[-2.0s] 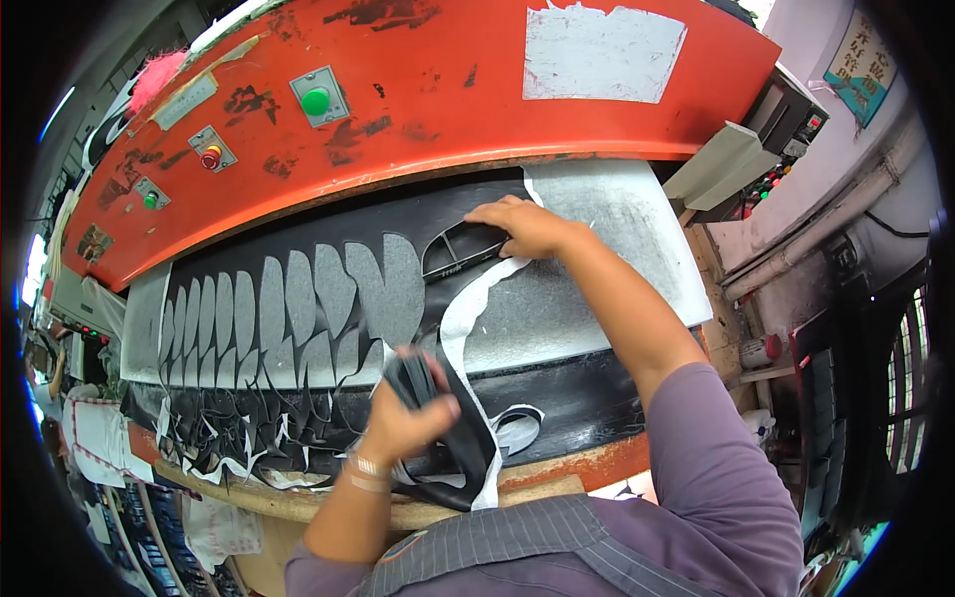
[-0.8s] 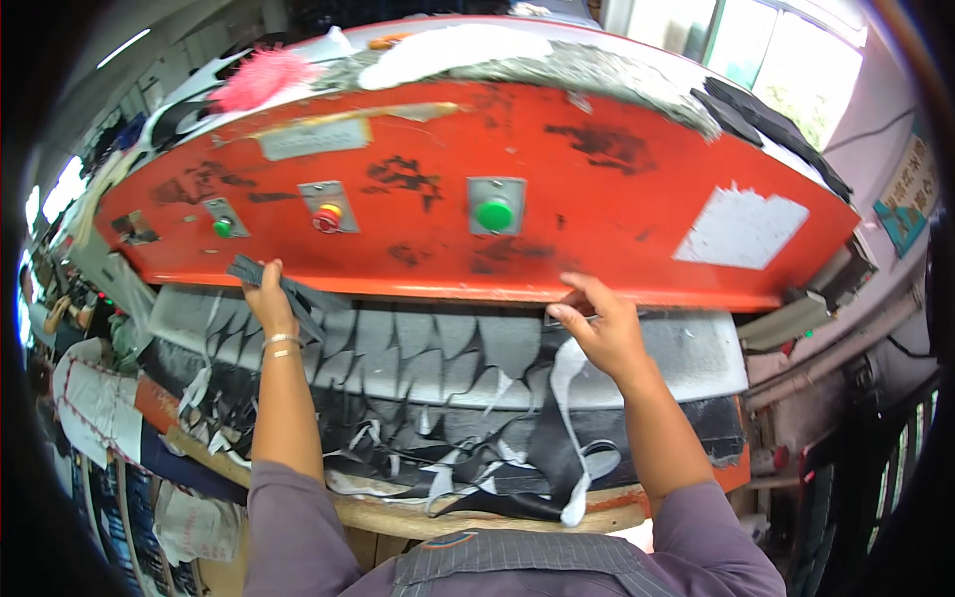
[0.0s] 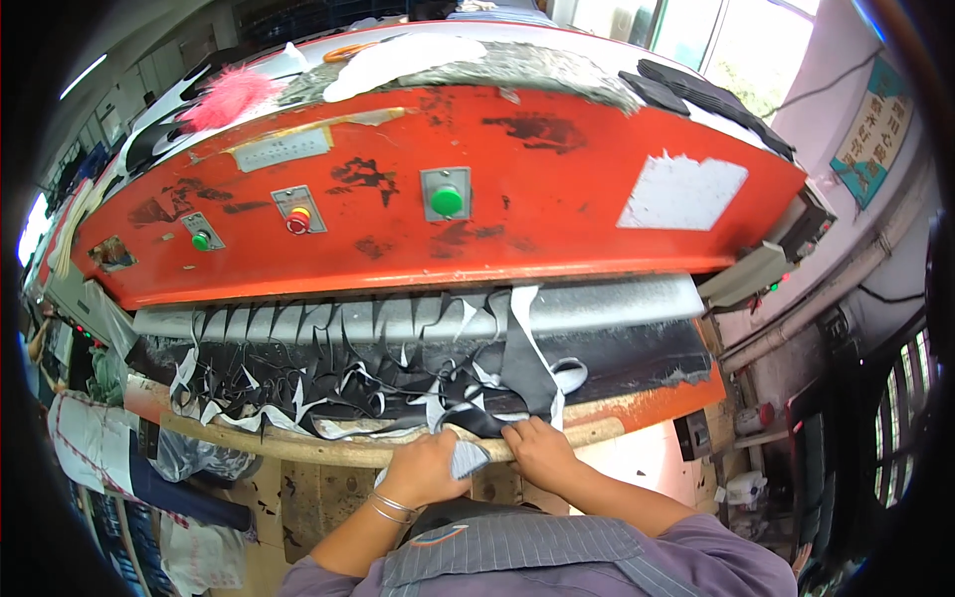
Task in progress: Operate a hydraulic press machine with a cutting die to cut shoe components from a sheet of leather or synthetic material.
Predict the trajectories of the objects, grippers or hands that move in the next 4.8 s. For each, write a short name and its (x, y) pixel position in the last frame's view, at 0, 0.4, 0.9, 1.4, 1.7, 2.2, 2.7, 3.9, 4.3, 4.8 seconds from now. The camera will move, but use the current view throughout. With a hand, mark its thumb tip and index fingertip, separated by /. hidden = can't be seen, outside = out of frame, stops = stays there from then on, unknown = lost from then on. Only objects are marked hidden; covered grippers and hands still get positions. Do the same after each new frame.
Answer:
small curved steel cutting die: (506, 269) (506, 269) (515, 305) (488, 439) (448, 448) outside outside hidden hidden hidden
stack of black cut leather pieces: (466, 457) (431, 457) (440, 440) (439, 455) (411, 506) outside outside hidden hidden hidden
black leather sheet with cutouts: (366, 351) (366, 351) (366, 351) (366, 351) (366, 351) (366, 351) (431, 244) (391, 308) (396, 318) (415, 312)
sliding press table with wooden handle: (410, 358) (412, 352) (384, 358) stops
left hand: (460, 478)/(442, 447) (438, 482)/(414, 452) (466, 455)/(445, 422) (470, 454)/(461, 426) (433, 485)/(404, 471) outside outside (266, 321)/(258, 324) (251, 361)/(243, 364) (231, 386)/(225, 390)
right hand: (511, 458)/(508, 440) (499, 468)/(497, 446) (514, 328)/(503, 275) (501, 477)/(491, 447) (483, 487)/(466, 457) (537, 323)/(529, 295) (576, 243)/(578, 229) (569, 317)/(559, 297) (590, 380)/(583, 350) (602, 430)/(617, 404)

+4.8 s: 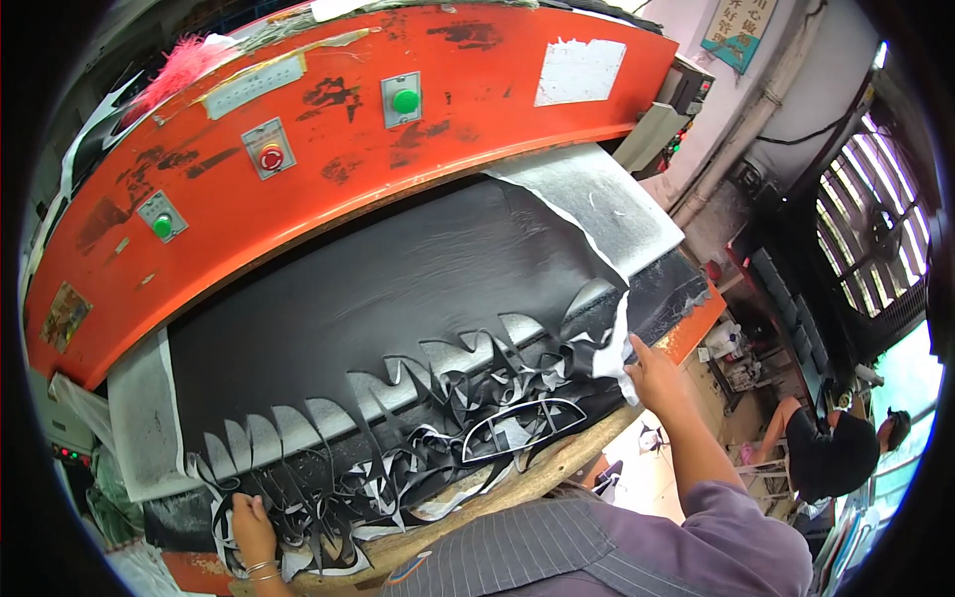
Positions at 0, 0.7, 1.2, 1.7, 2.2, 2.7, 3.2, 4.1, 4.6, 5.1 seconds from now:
curved steel cutting die with two crossbars: (522, 428) (507, 427) (520, 288) (517, 297) (532, 293) hidden hidden (551, 316) (531, 281) (529, 263)
black leather sheet with cutouts: (395, 328) (407, 302) (386, 369) stops
sliding press table with wooden handle: (425, 396) (425, 396) (425, 396) (425, 396) (425, 396) (425, 396) (449, 384) (480, 387) stops
left hand: (252, 497)/(248, 504) (386, 324)/(356, 292) (558, 368)/(552, 354) (495, 376)/(464, 345) (483, 372)/(446, 339) (102, 402)/(94, 429) (447, 461)/(436, 457) (520, 360)/(498, 324) (491, 322)/(465, 292) (487, 310)/(450, 275)
right hand: (629, 371)/(633, 342) (545, 443)/(513, 383) (551, 311)/(525, 253) (565, 292)/(560, 263) (589, 283)/(591, 255) (463, 273)/(476, 223) (582, 391)/(589, 360) (571, 331)/(573, 279) (548, 297)/(546, 244) (547, 279)/(550, 228)

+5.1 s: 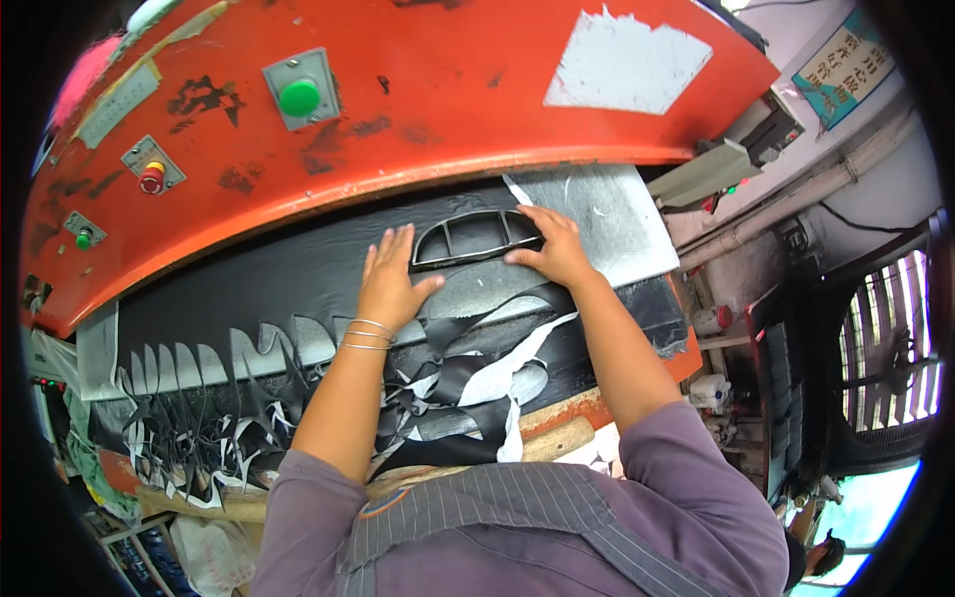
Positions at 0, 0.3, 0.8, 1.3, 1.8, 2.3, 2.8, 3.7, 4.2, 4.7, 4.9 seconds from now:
curved steel cutting die with two crossbars: (476, 237) (472, 244) hidden hidden hidden (477, 238) (553, 295) (427, 226) (374, 227) (392, 236) (404, 241)
sliding press table with wooden handle: (395, 351) (395, 351) (395, 351) (395, 351) (365, 333) (379, 359) stops
left hand: (430, 278)/(401, 233) (168, 283)/(150, 276) (186, 342)/(146, 315) (214, 356)/(205, 347) (372, 418)/(369, 415) (274, 292)/(267, 283) (483, 374)/(479, 327) (391, 276)/(381, 216) (336, 288)/(325, 230) (364, 299)/(356, 241) (367, 305)/(361, 256)
right hand: (508, 262)/(526, 208) (483, 246)/(508, 194) (398, 323)/(427, 284) (417, 332)/(442, 288) (488, 401)/(495, 367) (504, 288)/(503, 228) (567, 328)/(570, 267) (427, 302)/(464, 237) (391, 303)/(423, 223) (411, 313)/(433, 240) (435, 312)/(454, 241)

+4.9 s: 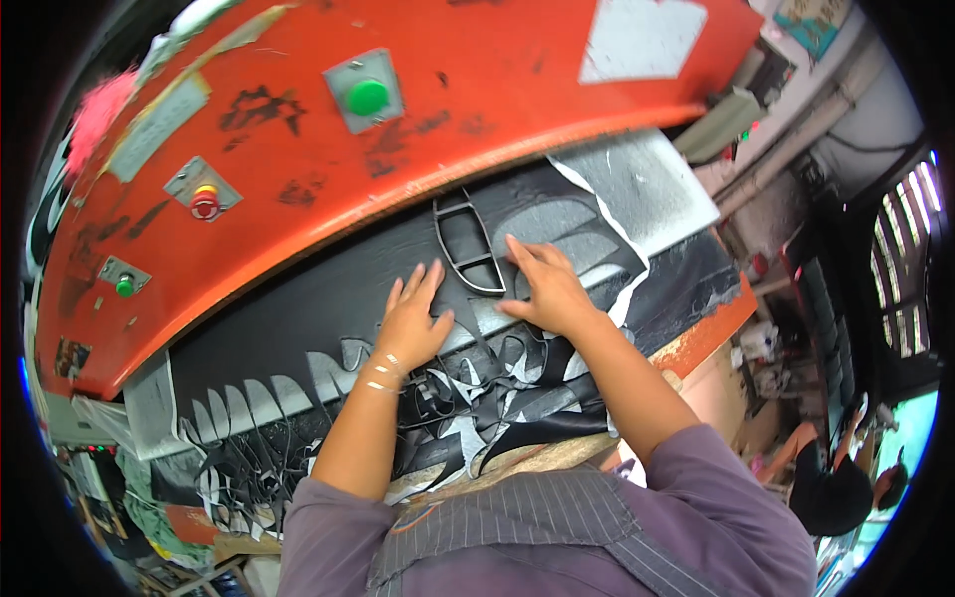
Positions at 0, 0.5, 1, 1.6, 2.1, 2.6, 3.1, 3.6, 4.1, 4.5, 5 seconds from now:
curved steel cutting die with two crossbars: (467, 239) hidden hidden (480, 237) (432, 230) (428, 244) (438, 267) (438, 267) (438, 267) (449, 250) (416, 257)
sliding press table with wooden handle: (440, 358) (440, 358) (419, 345) (438, 359) (438, 359) (438, 359) (438, 359) (438, 359) (410, 352) (422, 372) (422, 372)
left hand: (439, 307)/(424, 260) (129, 317)/(112, 349) (449, 438)/(438, 431) (407, 398)/(399, 396) (380, 390)/(362, 360) (416, 305)/(387, 254) (214, 304)/(223, 297) (298, 407)/(302, 415) (456, 452)/(448, 448) (457, 378)/(452, 375) (337, 312)/(310, 291)
right hand: (508, 304)/(518, 232) (444, 189)/(480, 136) (504, 432)/(499, 402) (473, 293)/(508, 254) (434, 261)/(460, 228) (451, 319)/(465, 243) (465, 277)/(489, 210) (460, 387)/(476, 352) (505, 446)/(496, 425) (453, 299)/(478, 252) (433, 295)/(443, 252)

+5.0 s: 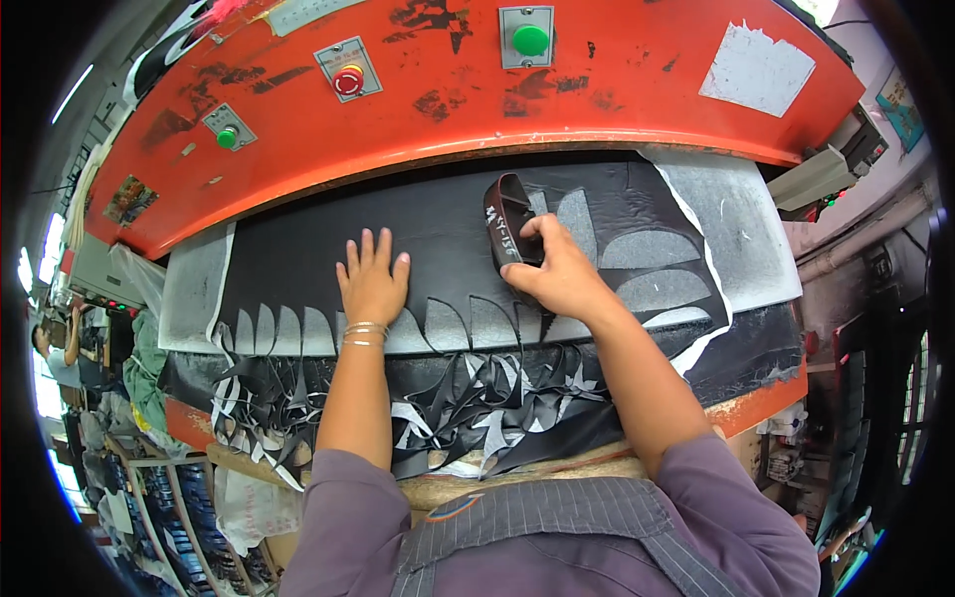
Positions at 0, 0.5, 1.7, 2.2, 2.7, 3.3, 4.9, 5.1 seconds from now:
curved steel cutting die with two crossbars: (512, 227) (555, 293) (513, 233) (499, 232) (514, 246) hidden (494, 336) (442, 337)
stack of long black cut leather pieces: hidden hidden (422, 267) (453, 274) (357, 277) (300, 282) (441, 337) (396, 332)
left hand: (406, 260)/(385, 231) (549, 282)/(574, 281) (446, 273)/(456, 272) (477, 298)/(469, 278) (375, 267)/(385, 269) (336, 308)/(322, 284) (464, 353)/(455, 301) (423, 336)/(409, 306)
right hand: (514, 270)/(534, 232) (558, 356)/(564, 308) (511, 304)/(552, 246) (502, 305)/(527, 257) (536, 292)/(568, 244) (569, 251)/(589, 245) (527, 387)/(536, 301) (472, 378)/(457, 331)

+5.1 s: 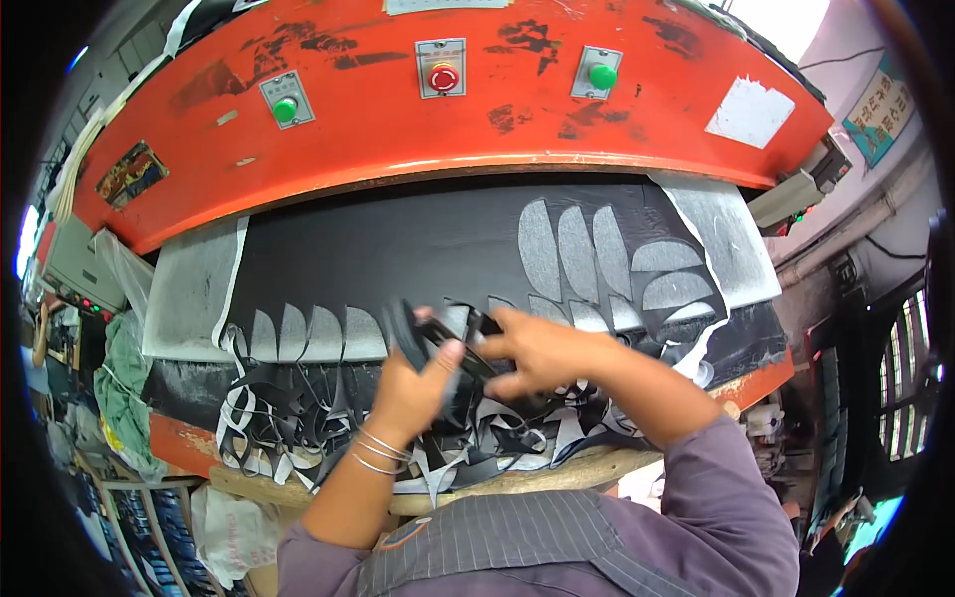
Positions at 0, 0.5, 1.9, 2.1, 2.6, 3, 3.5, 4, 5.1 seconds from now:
curved steel cutting die with two crossbars: (466, 346) (463, 265) hidden hidden (473, 254) (479, 286) (432, 352) (471, 229) hidden
stack of long black cut leather pieces: (416, 343) (387, 306) (246, 305) (379, 409) (393, 416) (370, 370) (403, 376) (377, 268) (268, 169)
left hand: (450, 346)/(425, 317) (413, 321)/(381, 284) (285, 299)/(271, 281) (397, 413)/(379, 380) (401, 445)/(411, 426) (387, 376)/(385, 342) (445, 375)/(437, 352) (410, 287)/(397, 264) (291, 196)/(263, 182)
right hand: (496, 386)/(476, 340) (513, 290)/(517, 241) (617, 231)/(649, 197) (500, 472)/(496, 429) (513, 470)/(511, 444) (497, 314)/(501, 264) (472, 395)/(464, 361) (510, 247)/(523, 201) (643, 113)/(702, 102)

